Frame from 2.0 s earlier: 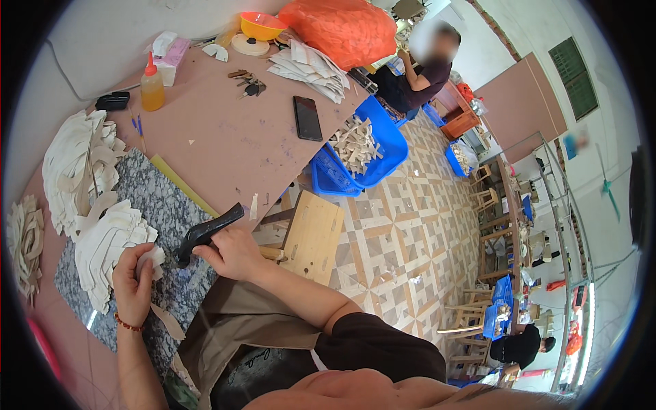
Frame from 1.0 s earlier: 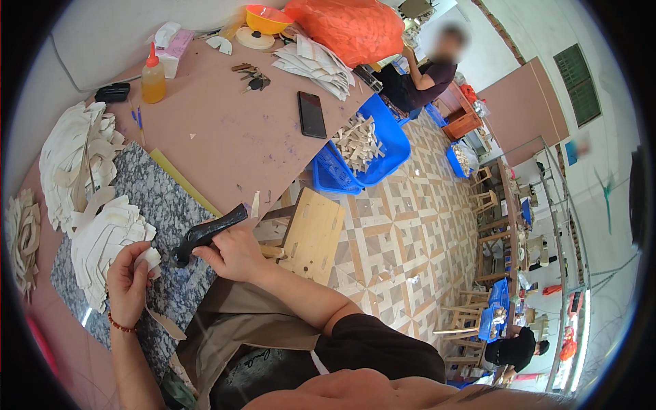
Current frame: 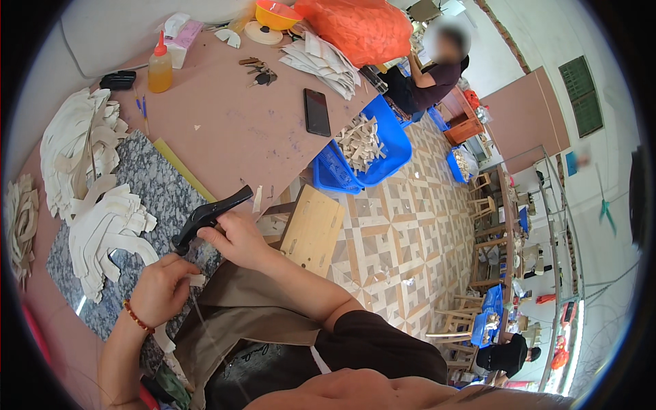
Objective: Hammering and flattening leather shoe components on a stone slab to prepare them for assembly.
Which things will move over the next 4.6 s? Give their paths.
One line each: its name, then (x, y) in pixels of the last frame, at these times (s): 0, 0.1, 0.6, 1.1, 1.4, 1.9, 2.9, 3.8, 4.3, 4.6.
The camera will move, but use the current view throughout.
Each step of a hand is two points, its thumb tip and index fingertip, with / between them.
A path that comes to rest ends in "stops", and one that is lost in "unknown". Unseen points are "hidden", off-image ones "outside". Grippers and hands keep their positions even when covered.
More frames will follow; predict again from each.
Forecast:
black hammer with wooden handle: (212, 214) (211, 217) (272, 230) (258, 239) (251, 243) (238, 247) (231, 250) (225, 252) (209, 263) (214, 263)
curved white leather strip: (169, 305) (169, 309) (179, 299) (184, 302) (183, 303) (183, 302) (184, 296) (187, 284) (178, 291) (189, 290)
left hand: (184, 284)/(195, 278) (181, 286)/(192, 278) (195, 271)/(205, 255) (201, 281)/(209, 262) (200, 283)/(205, 267) (192, 278)/(191, 260) (184, 294)/(183, 278) (183, 303)/(181, 283) (182, 310)/(175, 293) (193, 314)/(185, 295)
right hand: (198, 235)/(205, 230) (197, 237)/(206, 232) (256, 253)/(254, 234) (233, 262)/(228, 238) (232, 267)/(229, 246) (217, 268)/(220, 253) (213, 269)/(213, 256) (204, 271)/(202, 256) (194, 276)/(191, 268) (202, 273)/(197, 268)

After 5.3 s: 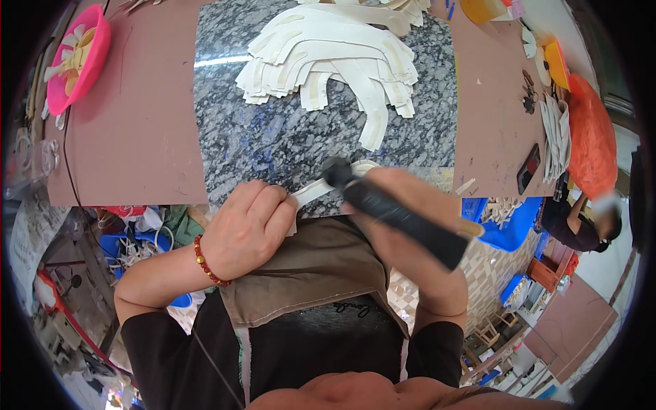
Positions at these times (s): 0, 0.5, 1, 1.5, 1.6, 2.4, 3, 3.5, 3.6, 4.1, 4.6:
black hammer with wooden handle: (400, 215) (414, 217) (410, 223) (392, 218) (393, 218) (391, 211) (384, 209) (378, 216) (360, 212) (340, 188) (375, 163)
curved white leather strip: (314, 191) (348, 197) (336, 188) (326, 183) (325, 185) (319, 184) (322, 185) (319, 186) (308, 185) (309, 178) (311, 172)
left hand: (276, 220)/(291, 200) (336, 186)/(352, 176) (307, 183)/(325, 176) (301, 180)/(327, 168) (303, 184)/(326, 170) (297, 186)/(317, 170) (294, 200)/(314, 183) (296, 206)/(308, 186) (290, 201)/(296, 187) (254, 171)/(253, 167) (277, 181)/(275, 176)
right hand: (353, 210)/(354, 197) (377, 212)/(390, 200) (373, 213)/(386, 203) (361, 210)/(373, 200) (359, 210)/(373, 200) (356, 203)/(369, 195) (354, 201)/(362, 191) (356, 210)/(355, 188) (347, 212)/(347, 187) (291, 189)/(308, 177) (345, 170)/(350, 165)

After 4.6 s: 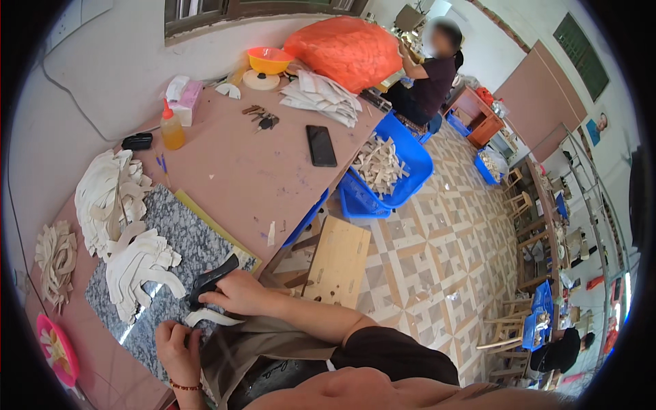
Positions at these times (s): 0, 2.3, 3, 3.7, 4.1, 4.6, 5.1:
black hammer with wooden handle: (214, 279) (222, 268) (240, 269) (225, 261) (222, 276) (231, 278) (224, 311)
curved white leather strip: (202, 316) (182, 343) (201, 324) (205, 327) (205, 328) (203, 321) (198, 323)
left hand: (194, 336)/(186, 334) (202, 339)/(200, 332) (217, 311)/(208, 302) (222, 319)/(213, 298) (218, 317)/(213, 302) (208, 332)/(207, 317) (195, 343)/(194, 330)
right hand: (199, 299)/(209, 293) (211, 288)/(208, 283) (231, 286)/(217, 262) (216, 283)/(203, 265) (212, 286)/(205, 276) (225, 298)/(216, 286) (220, 318)/(200, 306)

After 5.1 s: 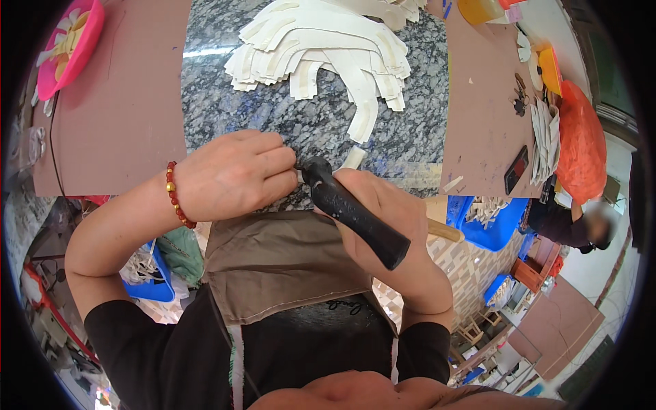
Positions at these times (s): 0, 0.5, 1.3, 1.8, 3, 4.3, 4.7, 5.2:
black hammer with wooden handle: (359, 214) (417, 188) (394, 204) (372, 211) (440, 150) (423, 149) (421, 147) (417, 142)
curved white leather strip: (301, 176) (351, 162) (356, 164) (348, 168) (329, 166) (152, 75) stops
left hand: (268, 188)/(287, 177) (322, 180)/(331, 170) (292, 186)/(303, 175) (277, 182)/(288, 174) (304, 191)/(315, 156) outside outside outside
right hand: (339, 208)/(341, 177) (381, 181)/(397, 171) (366, 203)/(365, 187) (345, 204)/(350, 184) (410, 159)/(415, 147) (408, 145)/(398, 151) (404, 143)/(394, 147) (402, 143)/(392, 149)

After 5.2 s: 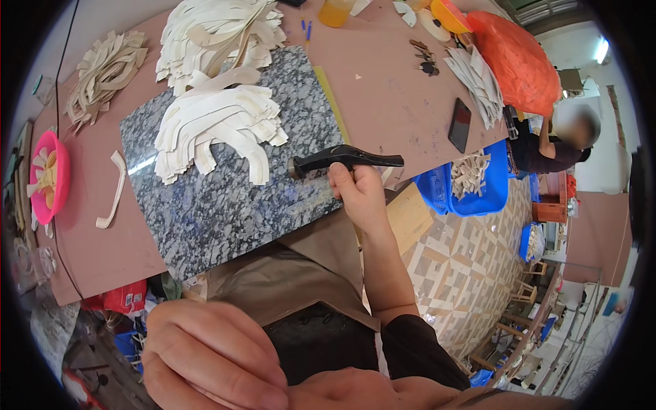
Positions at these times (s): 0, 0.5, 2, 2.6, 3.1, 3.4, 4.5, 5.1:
black hammer with wooden handle: (346, 157) (353, 160) (308, 133) (322, 118) (324, 107) (322, 110) (360, 139) (361, 211)
curved white leather strip: hidden hidden (219, 105) (253, 151) (308, 219) (319, 220) (250, 244) (253, 236)
left hand: (250, 407)/(263, 405) (246, 109)/(264, 101) (228, 122)/(235, 117) (324, 230)/(347, 205) (374, 265)/(382, 233) (387, 269)/(394, 231) (269, 233)/(280, 225) (279, 214)/(288, 205)
right hand: (332, 165)/(329, 175) (339, 165)/(337, 177) (285, 143)/(295, 129) (294, 132)/(303, 116) (301, 121)/(310, 107) (299, 123)/(308, 108) (325, 149)/(335, 128) (330, 222)/(333, 199)

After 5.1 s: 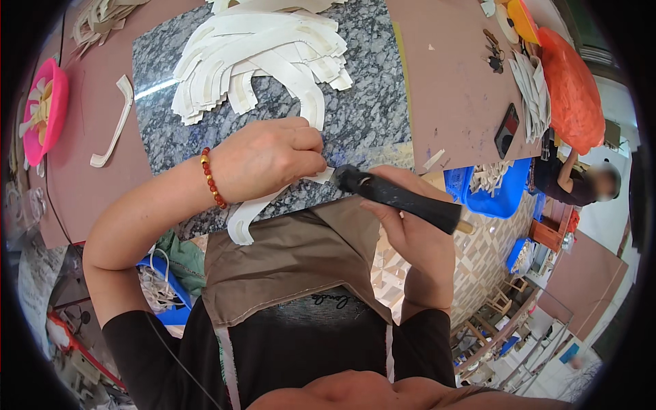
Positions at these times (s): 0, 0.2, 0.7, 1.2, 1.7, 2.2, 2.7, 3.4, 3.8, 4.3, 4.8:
black hammer with wooden handle: (400, 198) (401, 196) (384, 195) (376, 195) (365, 189) (366, 184) (358, 187) (327, 216) (351, 200) (388, 202) (381, 199)
curved white leather strip: (269, 197) (265, 200) (268, 200) (269, 200) (270, 196) (281, 190) (292, 179) (284, 190) (277, 197) (308, 181) (307, 181)
left hand: (303, 177)/(316, 169) (295, 180)/(313, 169) (285, 177)/(302, 168) (275, 185)/(287, 170) (273, 186)/(289, 171) (273, 194)/(282, 173) (274, 198)/(284, 175) (266, 219)/(272, 196) (258, 217)/(263, 201) (285, 182)/(298, 173) (273, 195)/(291, 177)
right hand: (362, 200)/(373, 177) (364, 193)/(374, 171) (346, 190)/(354, 176) (338, 191)/(346, 175) (331, 185)/(340, 169) (331, 183)/(336, 172) (322, 182)/(326, 170) (310, 198)/(313, 188) (321, 210)/(315, 188) (351, 195)/(361, 182) (342, 193)/(349, 182)

